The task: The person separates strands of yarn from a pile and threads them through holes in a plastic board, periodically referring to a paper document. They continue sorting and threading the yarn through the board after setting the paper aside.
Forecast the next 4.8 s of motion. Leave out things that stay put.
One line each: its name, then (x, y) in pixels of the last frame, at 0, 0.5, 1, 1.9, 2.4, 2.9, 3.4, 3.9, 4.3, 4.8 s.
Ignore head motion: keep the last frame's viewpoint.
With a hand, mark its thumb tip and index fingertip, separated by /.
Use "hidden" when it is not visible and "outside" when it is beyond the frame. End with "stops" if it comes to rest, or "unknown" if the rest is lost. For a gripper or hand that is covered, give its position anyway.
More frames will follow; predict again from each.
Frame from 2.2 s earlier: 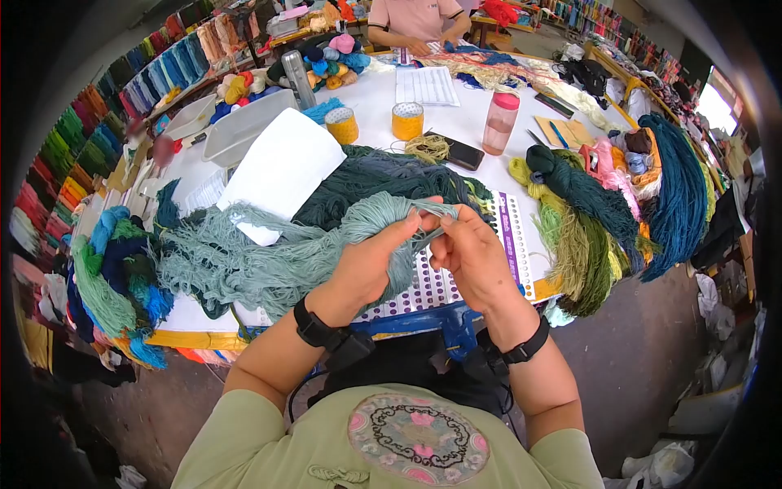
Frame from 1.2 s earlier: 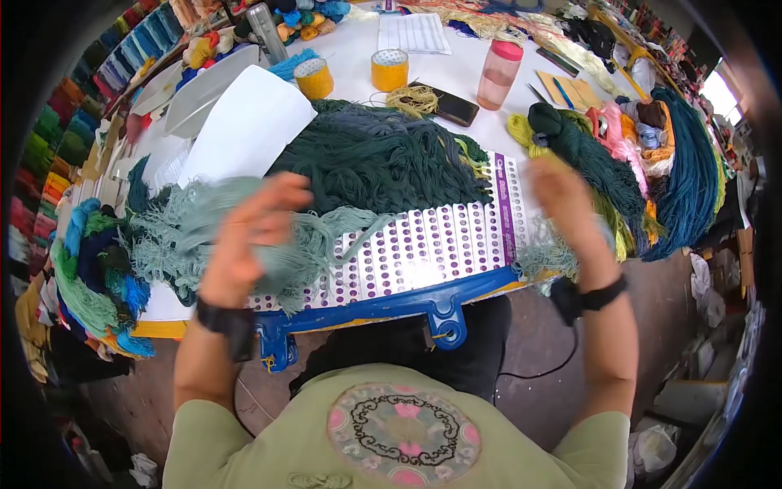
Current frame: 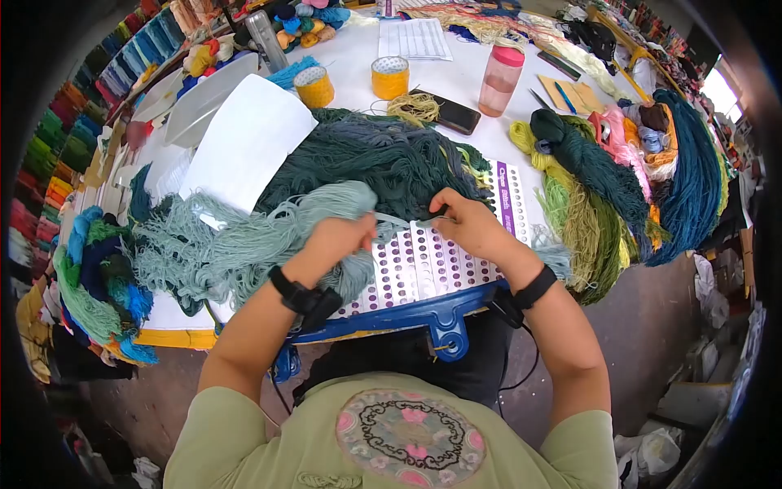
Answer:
large pale teal yarn bundle: (275, 238) (270, 241) (290, 238) (274, 242) (241, 244) (252, 266) stops
small bunch of pale teal strands: (489, 238) (487, 241) (488, 238) (284, 193) (242, 186) stops
left hand: (377, 229)/(372, 244) (385, 218)/(388, 218) (406, 222)/(413, 232) (389, 231)/(377, 228) (315, 177)/(362, 180) (361, 191)/(416, 189) (353, 188)/(411, 190) (373, 198)/(415, 198) (344, 186)/(410, 187) (350, 188)/(406, 189)
right hand: (436, 223)/(437, 212) (431, 228)/(435, 221) (425, 224)/(431, 227) (430, 235)/(431, 229) (412, 229)/(414, 218) (416, 222)/(409, 222) (399, 231)/(397, 232) (400, 220)/(396, 220) (416, 210)/(410, 207) (425, 202)/(417, 209)

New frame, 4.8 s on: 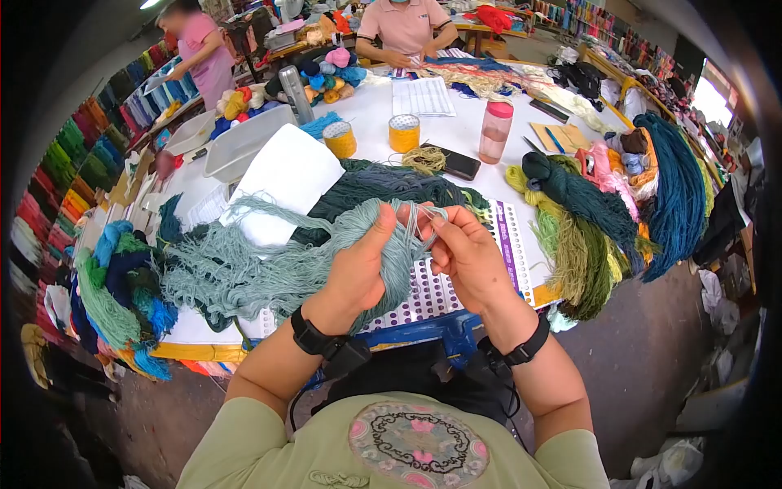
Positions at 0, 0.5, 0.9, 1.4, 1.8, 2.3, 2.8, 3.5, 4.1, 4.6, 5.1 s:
large pale teal yarn bundle: (305, 267) (304, 267) (303, 268) (302, 267) (303, 266) (312, 270) (290, 273) (331, 259) (337, 261) (335, 260) (315, 258)
small bunch of pale teal strands: hidden hidden hidden hidden hidden (516, 250) (575, 272) (538, 256) (544, 257) (542, 259) (536, 259)
left hand: (386, 207)/(424, 210) (407, 217)/(429, 211) (390, 209)/(428, 208) (403, 222)/(423, 215) (401, 225)/(422, 216) (247, 217)/(249, 215) (209, 204)/(236, 184) (445, 258)/(439, 264) (446, 261)/(435, 269) (438, 251)/(438, 262) (409, 248)/(401, 266)
right hand: (438, 217)/(432, 223) (420, 229)/(417, 228) (415, 233)/(414, 226) (426, 227)/(419, 219) (436, 221)/(429, 221) (590, 220)/(586, 219) (604, 186)/(598, 186) (455, 248)/(456, 247) (460, 245)/(459, 244) (454, 244)/(455, 242) (455, 249)/(457, 244)

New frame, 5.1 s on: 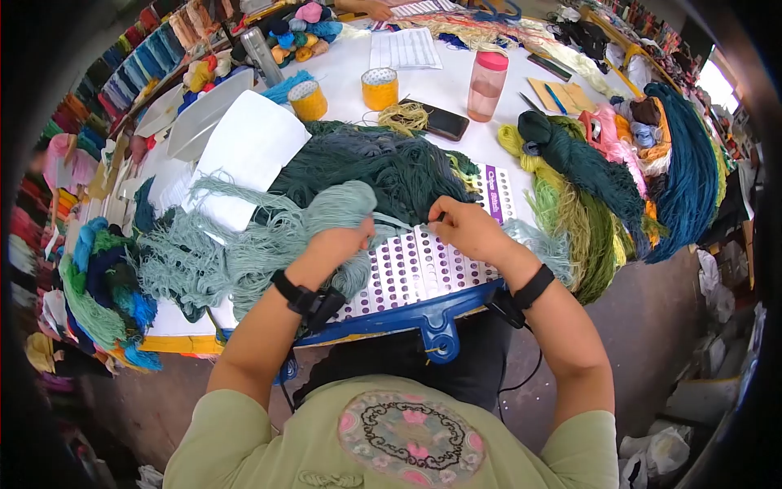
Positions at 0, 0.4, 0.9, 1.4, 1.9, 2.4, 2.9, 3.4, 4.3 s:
large pale teal yarn bundle: (275, 242) (272, 246) (286, 249) (257, 246) (282, 247) (259, 235) (453, 256) (492, 256) (500, 260)
small bunch of pale teal strands: (532, 241) (524, 239) (527, 246) (329, 211) (415, 237) hidden hidden hidden hidden
left hand: (381, 225)/(373, 245) (378, 218)/(379, 224) (422, 237)/(431, 242) (208, 177)/(220, 171) (412, 231)/(405, 244) (341, 218)/(351, 235) (487, 255)/(477, 266) (500, 262)/(477, 266) (507, 262)/(484, 269)
right hand: (434, 226)/(437, 220) (429, 230)/(433, 228) (424, 230)/(429, 219) (424, 227)/(438, 238) (429, 241)/(434, 235) (434, 237)/(433, 229) (542, 351)/(538, 355) (502, 333)/(503, 333) (502, 334)/(502, 333)

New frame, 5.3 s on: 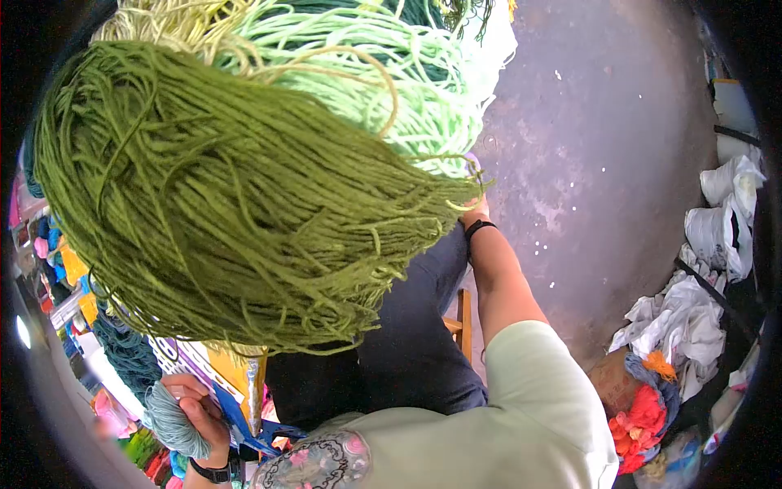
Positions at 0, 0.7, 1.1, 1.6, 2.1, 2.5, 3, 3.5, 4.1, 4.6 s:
large pale teal yarn bundle: (174, 422) (171, 448) outside outside stops
left hand: (185, 401)/(195, 397) (189, 395)/(201, 382) unknown
right hand: (459, 195)/(459, 186) (501, 221)/(508, 206) outside outside outside outside outside unknown

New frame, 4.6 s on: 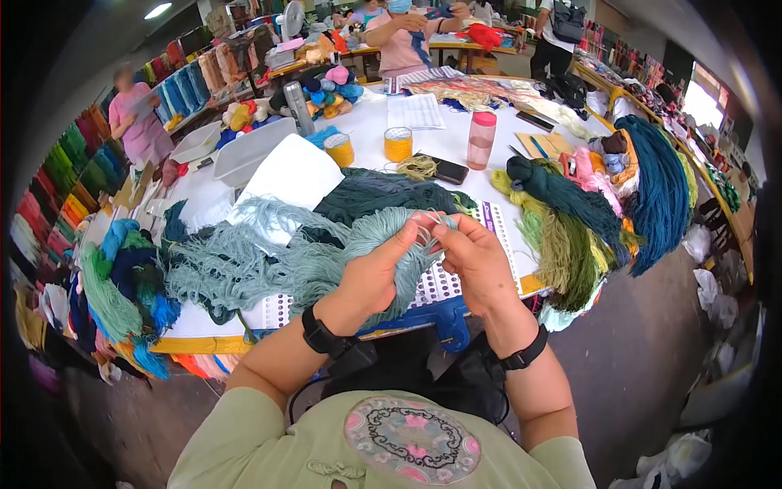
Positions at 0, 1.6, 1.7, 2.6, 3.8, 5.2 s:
large pale teal yarn bundle: (305, 263) (258, 255) (275, 249) (338, 245) (345, 244) (316, 241)
small bunch of pale teal strands: hidden (600, 267) (617, 291) (547, 265) (455, 236) (409, 231)
left hand: (411, 225)/(435, 217) (165, 212)/(168, 198) (177, 187)/(192, 168) (442, 241)/(443, 255) (448, 239)/(456, 251) (384, 232)/(384, 235)
right hand: (439, 226)/(430, 226) (664, 260)/(669, 255) (654, 239)/(656, 226) (455, 238)/(454, 236) (451, 243)/(453, 239) (454, 248)/(454, 244)

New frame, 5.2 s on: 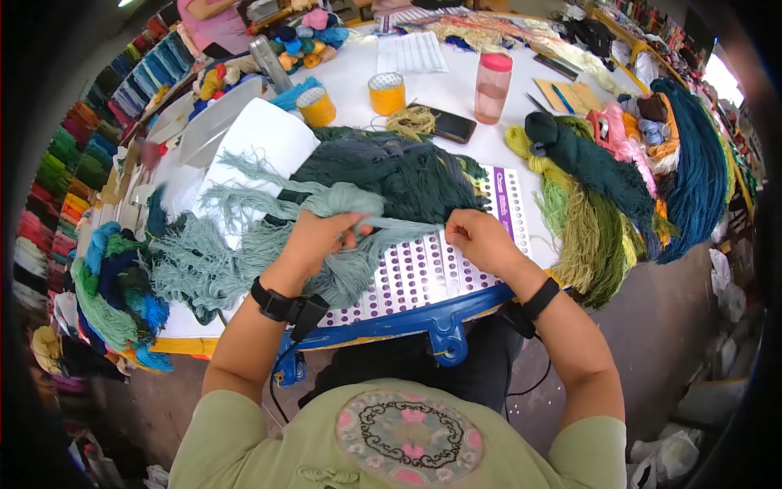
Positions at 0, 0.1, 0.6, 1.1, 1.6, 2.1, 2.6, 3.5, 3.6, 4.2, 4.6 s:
large pale teal yarn bundle: (275, 244) (257, 248) (268, 276) (265, 289) (269, 286) (274, 287) (276, 283) (277, 284) (278, 284) (280, 280) (306, 243)
small bunch of pale teal strands: hidden hidden hidden hidden hidden hidden hidden hidden hidden (447, 218) (548, 256)
left hand: (359, 224)/(361, 226) (344, 197)/(360, 207) (387, 202)/(436, 193) (417, 229)/(441, 209) (400, 211)/(438, 219) (422, 226)/(453, 209) (424, 224)/(443, 208) (396, 199)/(445, 203) (408, 208)/(449, 206) (413, 214)/(438, 196) (224, 184)/(227, 176)
right hand: (454, 237)/(454, 232) (450, 239)/(450, 230) (421, 242)/(421, 242) (446, 236)/(440, 245) (468, 221)/(458, 235) (450, 241)/(441, 235) (461, 230)/(452, 223) (449, 229)/(442, 224) (439, 236)/(434, 224) (455, 232)/(447, 241) (636, 237)/(631, 239)

